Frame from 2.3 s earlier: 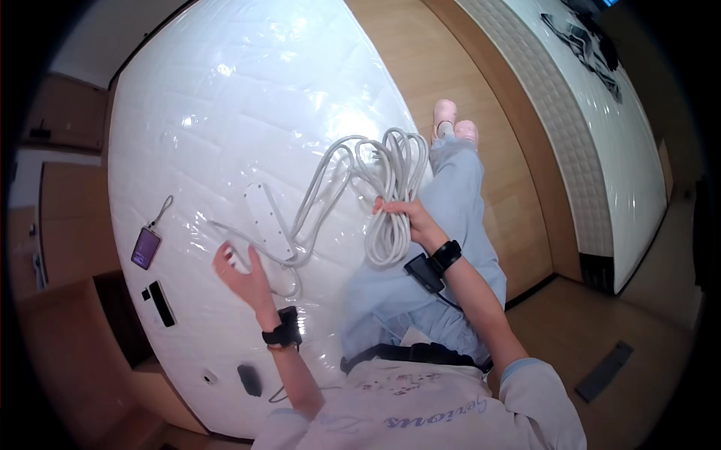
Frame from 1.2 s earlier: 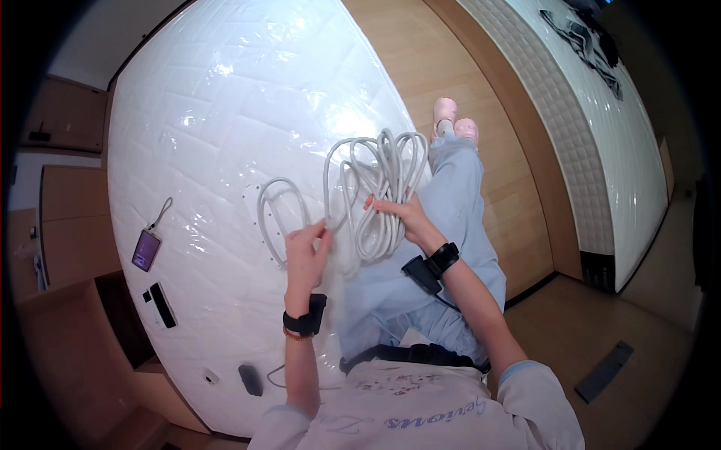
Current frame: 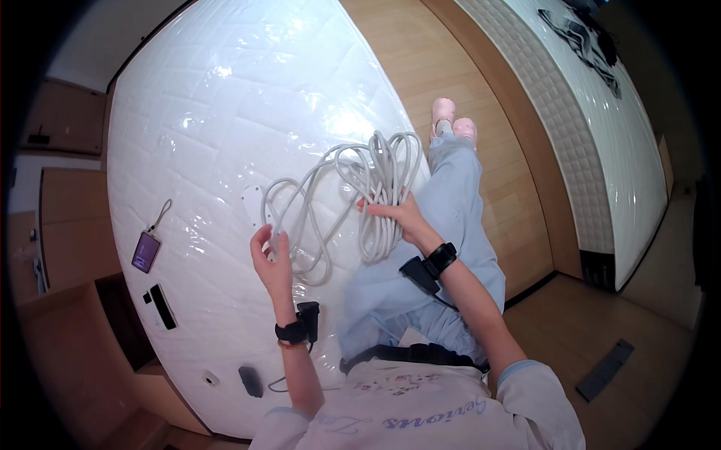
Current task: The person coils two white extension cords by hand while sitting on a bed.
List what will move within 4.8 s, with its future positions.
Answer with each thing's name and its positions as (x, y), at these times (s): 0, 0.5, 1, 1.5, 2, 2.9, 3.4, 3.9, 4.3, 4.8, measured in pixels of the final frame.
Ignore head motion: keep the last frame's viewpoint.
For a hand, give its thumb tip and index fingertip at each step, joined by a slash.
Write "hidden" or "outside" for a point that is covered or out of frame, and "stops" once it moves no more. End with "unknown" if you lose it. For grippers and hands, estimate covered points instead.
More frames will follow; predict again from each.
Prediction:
white power strip with long extension cord: (372, 197) (375, 191) (383, 191) (390, 188) (387, 191) (363, 197) (329, 193) (359, 188) (353, 181) (370, 180)
left hand: (282, 233)/(269, 227) (332, 239)/(328, 225) (259, 237)/(267, 239) (264, 240)/(274, 243) (353, 230)/(351, 223) (361, 232)/(354, 217) (354, 222)/(349, 213) (384, 230)/(365, 213) (375, 219)/(344, 198) (339, 233)/(313, 211)

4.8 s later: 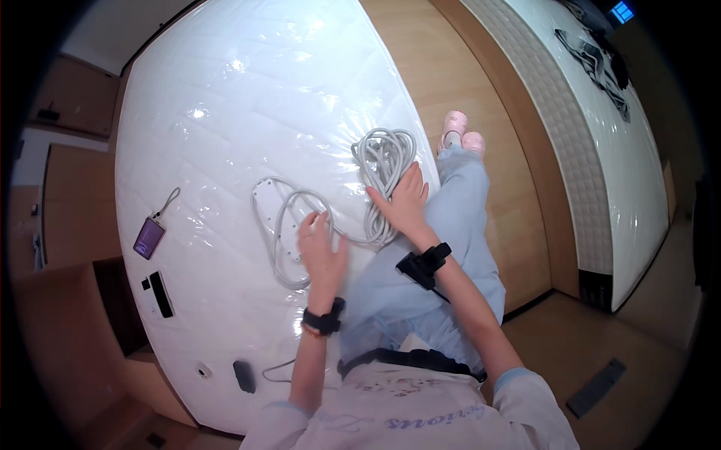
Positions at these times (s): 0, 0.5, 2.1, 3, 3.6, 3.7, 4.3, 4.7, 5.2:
white power strip with long extension cord: (379, 187) (371, 188) (366, 186) (352, 189) (352, 191) (351, 191) (357, 189) (350, 184) (349, 194)
left hand: (344, 237)/(321, 213) (287, 247)/(287, 250) (356, 217)/(339, 194) (303, 238)/(280, 219) (322, 227)/(301, 207) (315, 226)/(290, 208) (335, 207)/(336, 203) (377, 216)/(343, 201) (316, 219)/(280, 220)
right hand: (368, 191)/(416, 165) (329, 237)/(330, 223) (383, 217)/(395, 209) (353, 198)/(354, 162) (365, 195)/(365, 194) (368, 194)/(366, 192) (387, 168)/(390, 164) (348, 196)/(398, 163) (367, 202)/(392, 165)

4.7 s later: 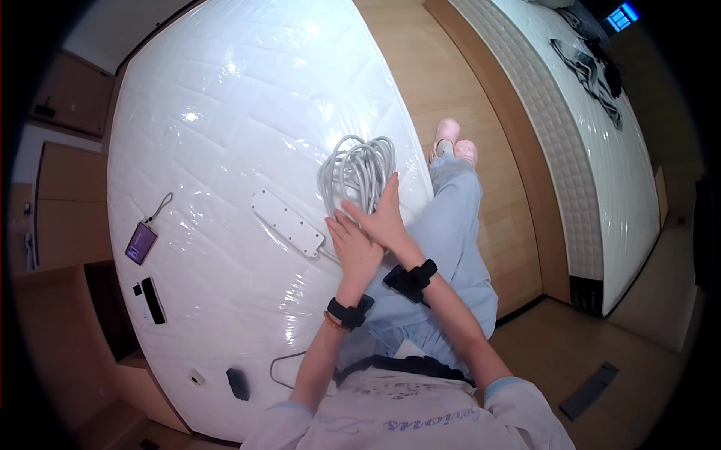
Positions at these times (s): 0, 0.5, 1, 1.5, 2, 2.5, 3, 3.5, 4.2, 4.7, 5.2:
white power strip with long extension cord: (351, 193) (349, 203) (343, 201) (342, 199) (353, 201) (292, 223) (288, 232) (290, 230) (298, 230) stops
left hand: (376, 226)/(343, 210) (316, 227)/(280, 226) (321, 220)/(312, 212) (345, 206)/(310, 192) (343, 207)/(315, 191) (281, 230)/(256, 224) (282, 246)/(264, 243) (339, 248)/(325, 237) (362, 236)/(355, 228) (368, 234)/(365, 213) (325, 236)/(321, 224)
right hand: (350, 206)/(399, 175) (367, 211)/(393, 176) (341, 214)/(371, 174) (348, 219)/(366, 183) (375, 200)/(384, 195) (312, 251)/(303, 227) (345, 234)/(339, 231) (376, 200)/(368, 191) (385, 203)/(391, 202) (396, 186)/(407, 179) (391, 204)/(397, 202)

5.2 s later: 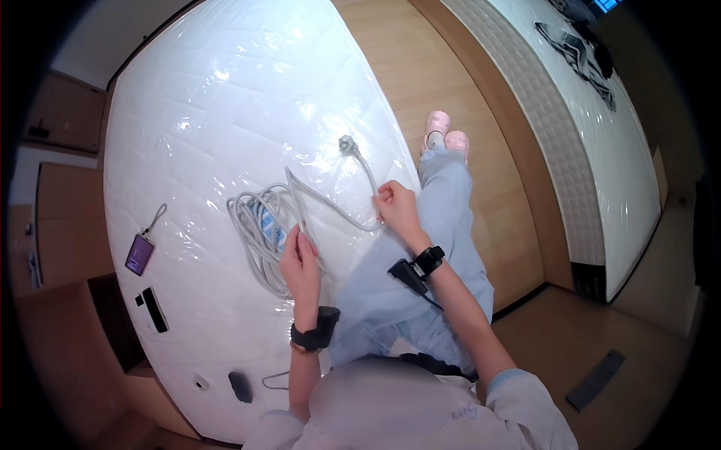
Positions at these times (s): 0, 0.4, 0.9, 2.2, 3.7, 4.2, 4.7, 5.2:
white power strip with long extension cord: (284, 228) (289, 231) (289, 227) (298, 227) (300, 223) stops
left hand: (309, 237)/(304, 225) (354, 212)/(349, 199) (327, 228)/(315, 208) (354, 228)/(350, 210) (351, 220)/(343, 225) (349, 229)/(331, 212) (341, 220)/(331, 206) (342, 216)/(327, 197)
right hand: (375, 199)/(381, 198) (370, 196)/(375, 191) (371, 196)/(377, 193) (367, 205)/(374, 199) (366, 210)/(374, 201) (368, 209)/(373, 196) (363, 208)/(366, 191) (360, 202)/(365, 185)

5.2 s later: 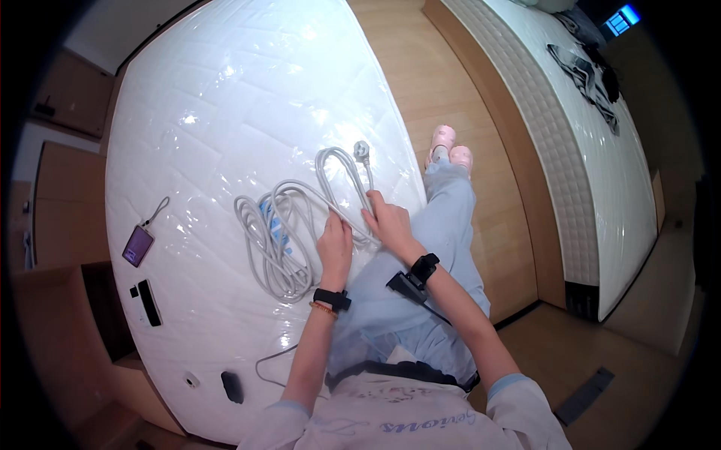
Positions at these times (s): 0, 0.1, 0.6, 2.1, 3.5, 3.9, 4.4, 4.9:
left hand: (347, 224)/(333, 205) (347, 224)/(332, 206) (350, 216)/(337, 196) (315, 246)/(300, 231) (335, 247)/(326, 247) (352, 245)/(339, 237) (324, 235)/(324, 225) (368, 244)/(363, 223)
right hand: (365, 212)/(371, 196) (366, 213)/(372, 197) (377, 217)/(380, 205) (352, 238)/(357, 231) (357, 234)/(362, 226) (369, 222)/(370, 216) (349, 248)/(342, 233) (370, 227)/(376, 217)

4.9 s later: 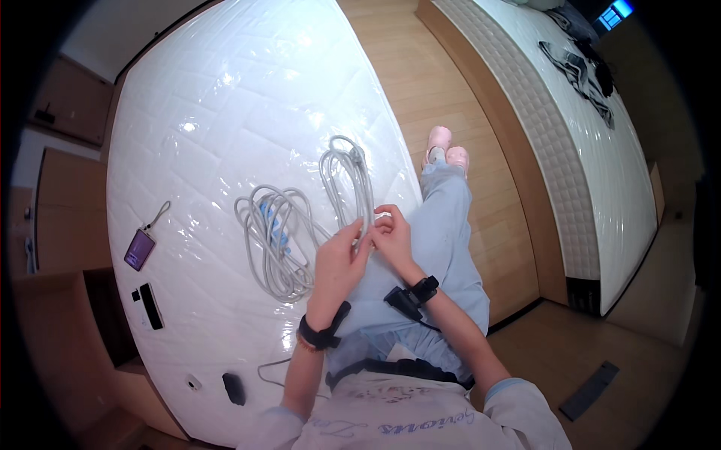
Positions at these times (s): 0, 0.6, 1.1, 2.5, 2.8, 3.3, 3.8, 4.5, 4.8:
left hand: (364, 240)/(359, 221) (358, 246)/(344, 224) (354, 239)/(331, 211) (353, 231)/(353, 229) (341, 236)/(329, 224) (352, 219)/(332, 204) (355, 221)/(336, 198) (352, 204)/(325, 188) (294, 240)/(278, 233)
right hand: (367, 225)/(373, 216) (371, 221)/(376, 209) (360, 232)/(364, 216) (360, 216)/(361, 199) (368, 213)/(373, 201) (364, 216)/(374, 205) (359, 223)/(365, 210) (367, 218)/(375, 208) (365, 214)/(376, 207)

